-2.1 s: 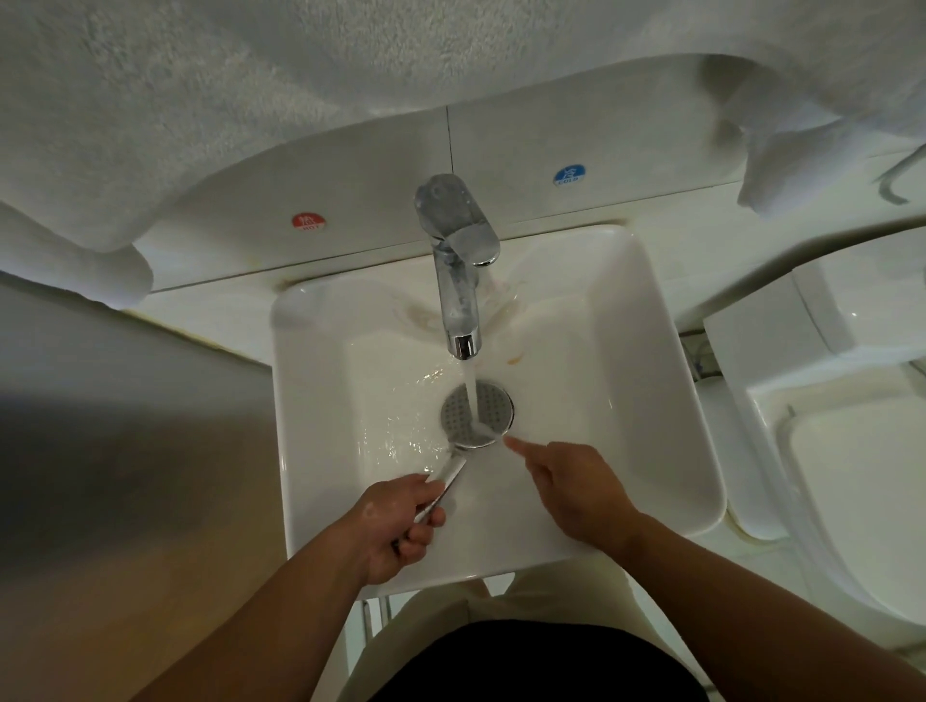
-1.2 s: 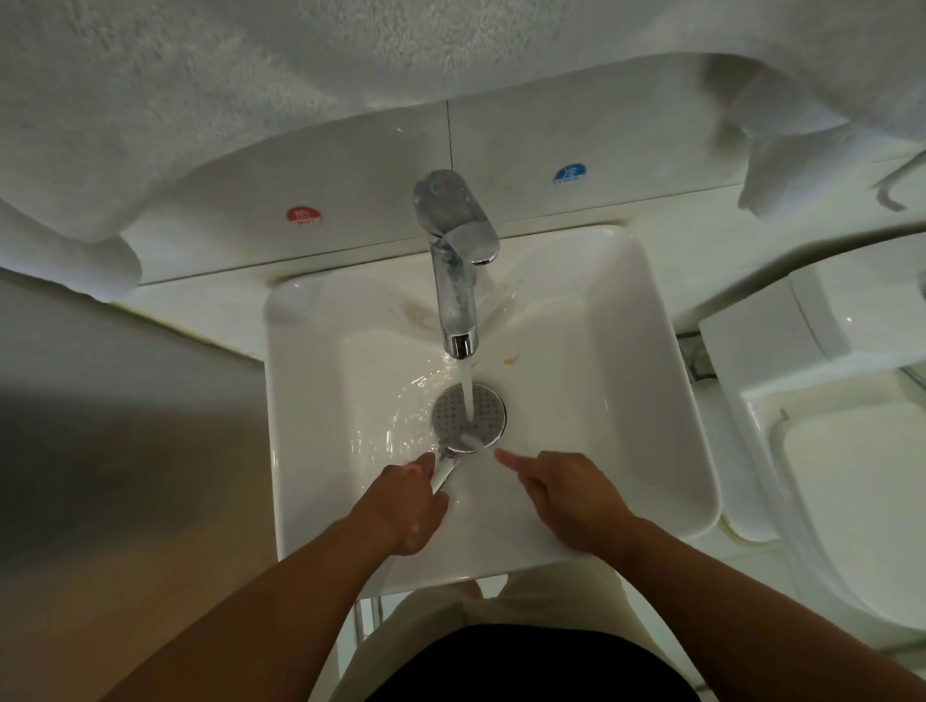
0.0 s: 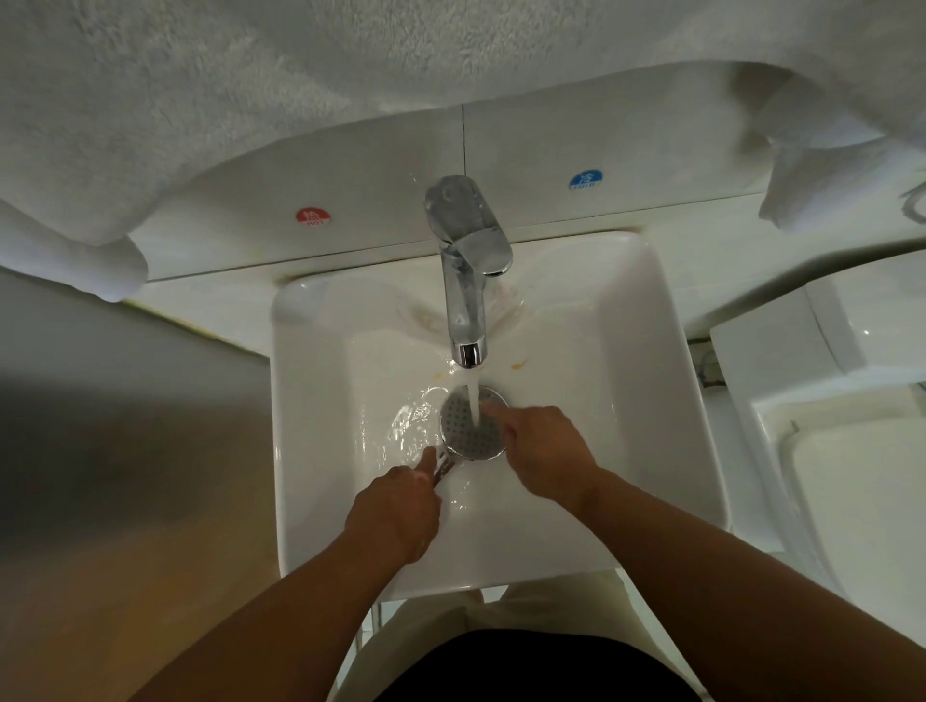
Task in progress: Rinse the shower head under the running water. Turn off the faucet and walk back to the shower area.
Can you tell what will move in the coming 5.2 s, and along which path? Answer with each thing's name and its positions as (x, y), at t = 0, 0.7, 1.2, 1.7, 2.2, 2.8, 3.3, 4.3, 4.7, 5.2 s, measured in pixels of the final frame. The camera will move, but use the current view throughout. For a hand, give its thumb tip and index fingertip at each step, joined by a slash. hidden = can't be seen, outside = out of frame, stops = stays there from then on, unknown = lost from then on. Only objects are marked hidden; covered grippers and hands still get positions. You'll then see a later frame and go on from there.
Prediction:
left hand: (436, 484)/(432, 435) (438, 486)/(431, 438) (456, 487)/(448, 479) (463, 491)/(456, 488) (462, 492)/(455, 482) (441, 491)/(438, 450) (452, 485)/(445, 463) (445, 493)/(443, 460) (446, 497)/(438, 453) (455, 487)/(446, 444)
right hand: (499, 428)/(473, 404) (504, 453)/(481, 431) (521, 459)/(499, 430) (545, 452)/(522, 422) (535, 438)/(512, 414) (497, 429)/(470, 409) (529, 462)/(505, 433) (588, 401)/(576, 380) (538, 296)/(526, 239) (500, 335)/(471, 260)

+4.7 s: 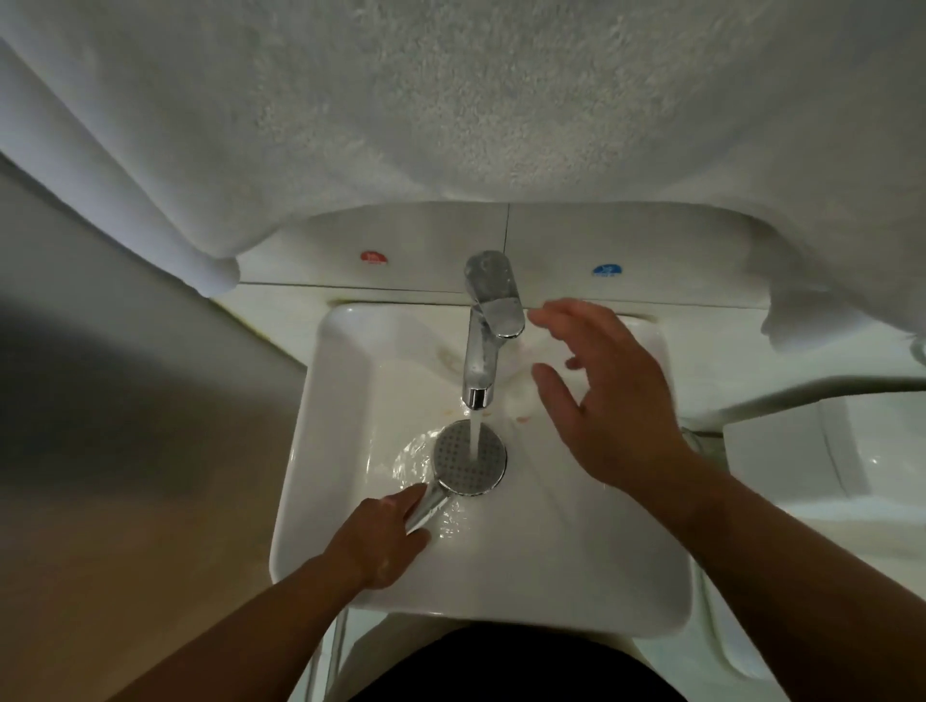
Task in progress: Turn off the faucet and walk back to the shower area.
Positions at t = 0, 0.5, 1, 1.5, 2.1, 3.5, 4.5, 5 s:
chrome handheld shower head: (457, 476) (457, 463) (528, 463) (599, 465) (617, 479) outside outside outside
left hand: (431, 524)/(433, 483) (441, 516)/(441, 475) (496, 522)/(479, 504) (553, 519)/(541, 479) (570, 526)/(575, 482) outside outside outside
right hand: (542, 362)/(540, 314) (506, 388)/(493, 321) (495, 498)/(492, 490) (552, 477)/(551, 470) (574, 485)/(572, 481) outside outside outside

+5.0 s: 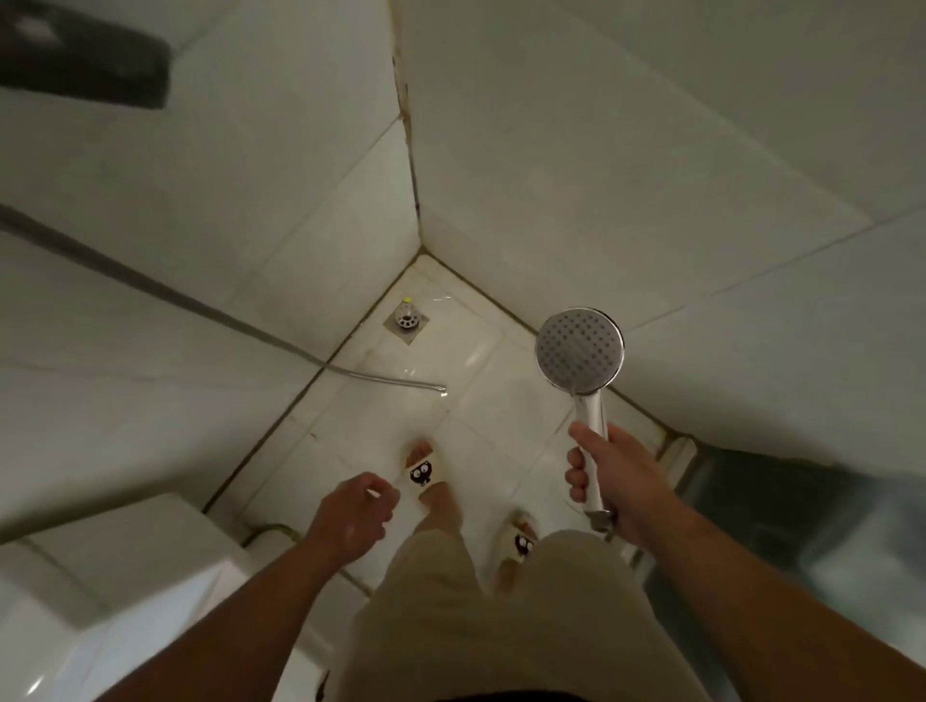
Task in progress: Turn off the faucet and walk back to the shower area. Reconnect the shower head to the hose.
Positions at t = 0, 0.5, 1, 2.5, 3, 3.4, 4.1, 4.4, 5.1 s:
chrome handheld shower head: (586, 384) (505, 322) (473, 333) hidden hidden hidden hidden hidden hidden
flexible metal shower hose: (203, 310) (203, 310) (366, 359) outside hidden outside hidden hidden hidden
left hand: (397, 492)/(394, 501) (430, 368)/(427, 369) (438, 393)/(435, 387) (376, 234)/(447, 314) (250, 248)/(373, 355) (340, 281)/(356, 322) (457, 302)/(475, 308) (389, 262)/(498, 376) (452, 325)/(475, 303)
right hand: (572, 428)/(570, 433) (498, 347)/(498, 351) (470, 353)/(470, 355) outside unknown

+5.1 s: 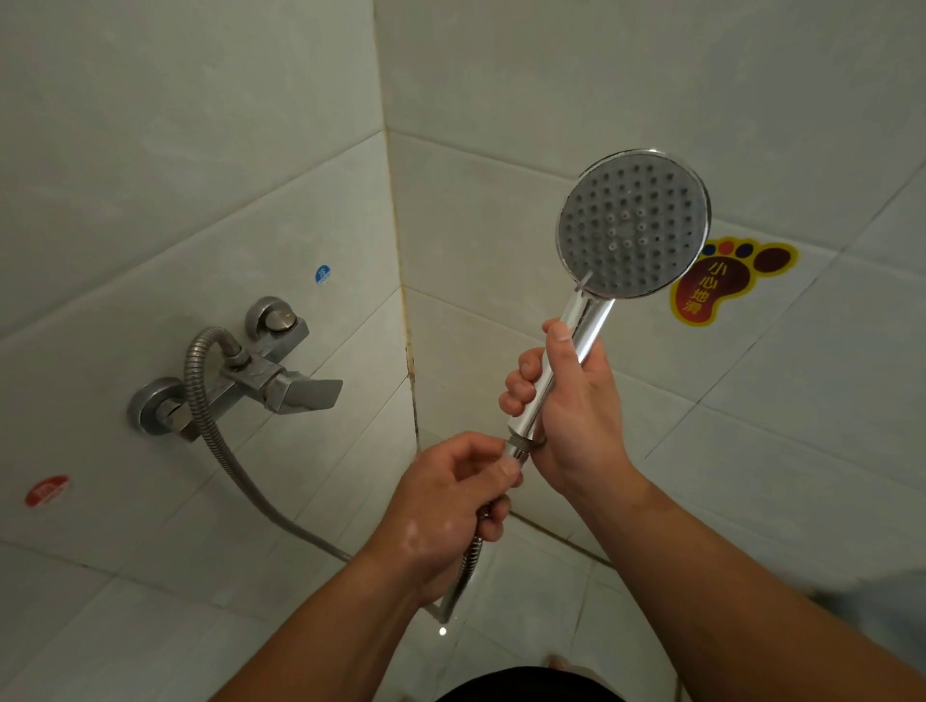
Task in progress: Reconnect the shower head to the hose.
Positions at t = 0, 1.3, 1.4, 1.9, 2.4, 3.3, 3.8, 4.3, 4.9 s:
chrome handheld shower head: (602, 284) (603, 286) (603, 287) (585, 292) (584, 294) (582, 303) (570, 306) (563, 342) (544, 361)
flexible metal shower hose: (326, 547) (328, 545) (328, 545) (308, 561) (319, 548) (306, 559) (301, 548) (300, 560) (317, 540)
left hand: (510, 465)/(514, 458) (510, 458)/(513, 464) (521, 457)/(521, 461) (511, 460)/(533, 487) (525, 465)/(514, 478) (531, 467)/(527, 489) (531, 491)/(525, 520) (515, 497)/(503, 531) (497, 498)/(494, 534)
right hand: (552, 325)/(542, 332) (556, 327)/(547, 330) (556, 326)/(545, 331) (543, 331)/(534, 338) (539, 333)/(530, 341) (537, 343)/(528, 348) (517, 353)/(516, 364) (508, 370)/(517, 399) (505, 384)/(508, 413)

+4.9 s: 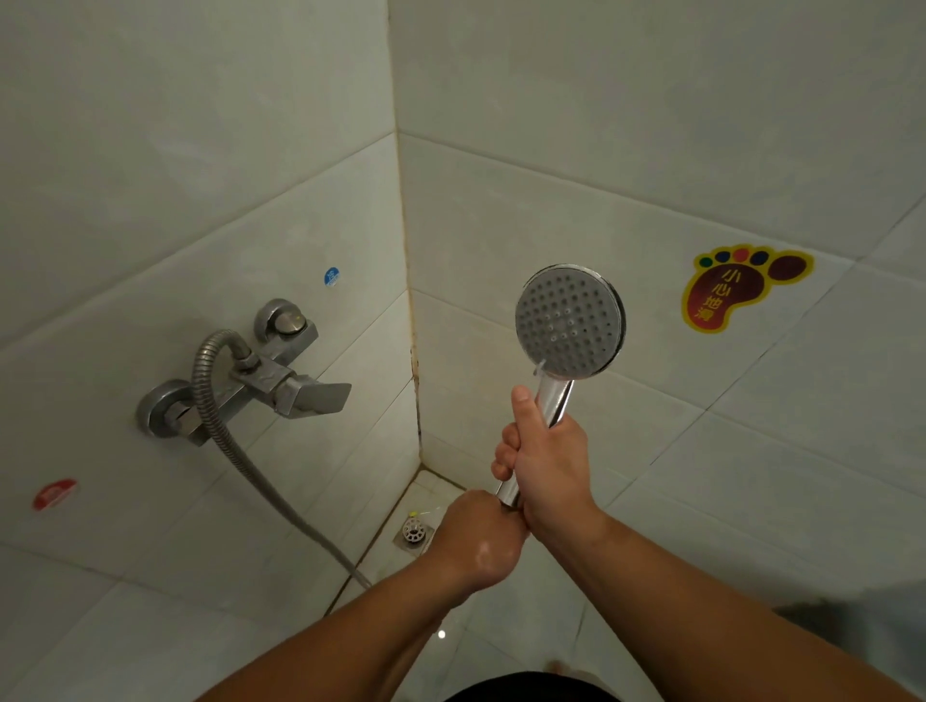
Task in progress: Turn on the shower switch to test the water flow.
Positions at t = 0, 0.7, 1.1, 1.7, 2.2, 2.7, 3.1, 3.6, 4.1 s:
chrome handheld shower head: (558, 368) (612, 365) (648, 363) (673, 366) (680, 364) (677, 368) (679, 367) (676, 366) (667, 366)
flexible metal shower hose: (327, 547) (373, 574) (366, 590) (375, 569) (374, 578) (369, 584) (372, 569) (370, 581) (374, 578)
left hand: (509, 506)/(505, 543) (334, 387)/(347, 404) (325, 393)/(342, 407) (325, 392)/(341, 404) (326, 392)/(341, 402) (325, 392)/(341, 403) (327, 392)/(343, 404) (327, 394)/(342, 405) (347, 406)/(349, 409)
right hand: (518, 390)/(522, 420) (582, 401)/(592, 418) (613, 392)/(621, 411) (632, 396)/(638, 413) (637, 396)/(643, 414) (633, 398)/(639, 415) (634, 397)/(640, 413) (632, 396)/(638, 413) (624, 396)/(628, 410)

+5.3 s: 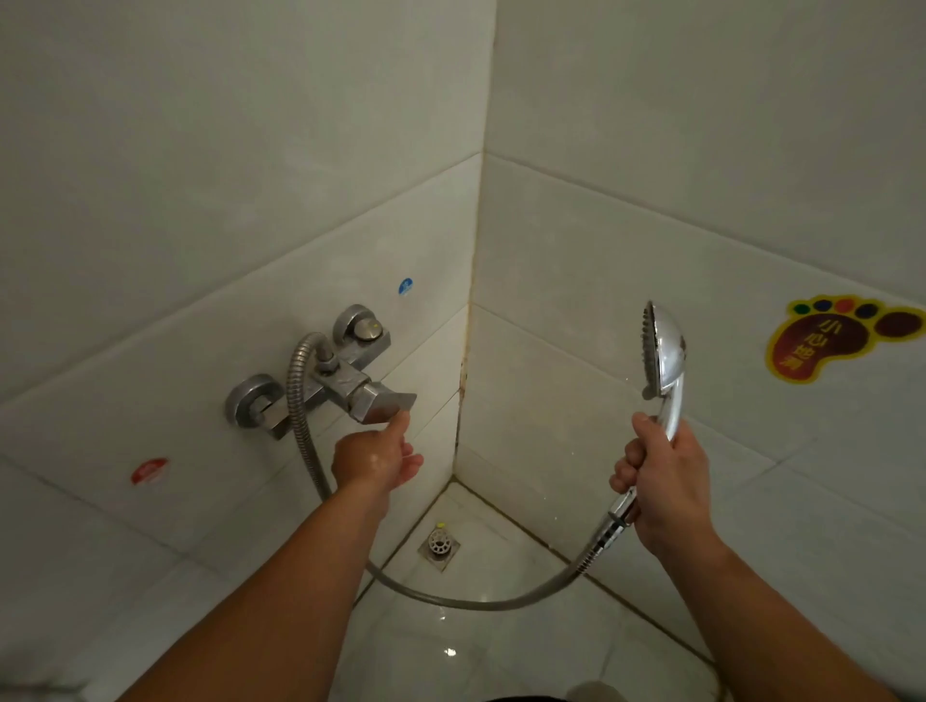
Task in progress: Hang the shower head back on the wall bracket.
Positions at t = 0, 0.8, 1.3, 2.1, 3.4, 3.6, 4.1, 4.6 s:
chrome handheld shower head: (670, 386) (505, 29) hidden hidden hidden hidden hidden hidden
flexible metal shower hose: (417, 595) (574, 406) (505, 88) hidden hidden hidden hidden hidden
flat metal shower mixer lever: (386, 405) (486, 372) hidden hidden hidden hidden hidden hidden
left hand: (421, 424)/(419, 447) (519, 217)/(512, 221) outside unknown
right hand: (628, 420)/(638, 435) (486, 89)/(456, 117) outside unknown

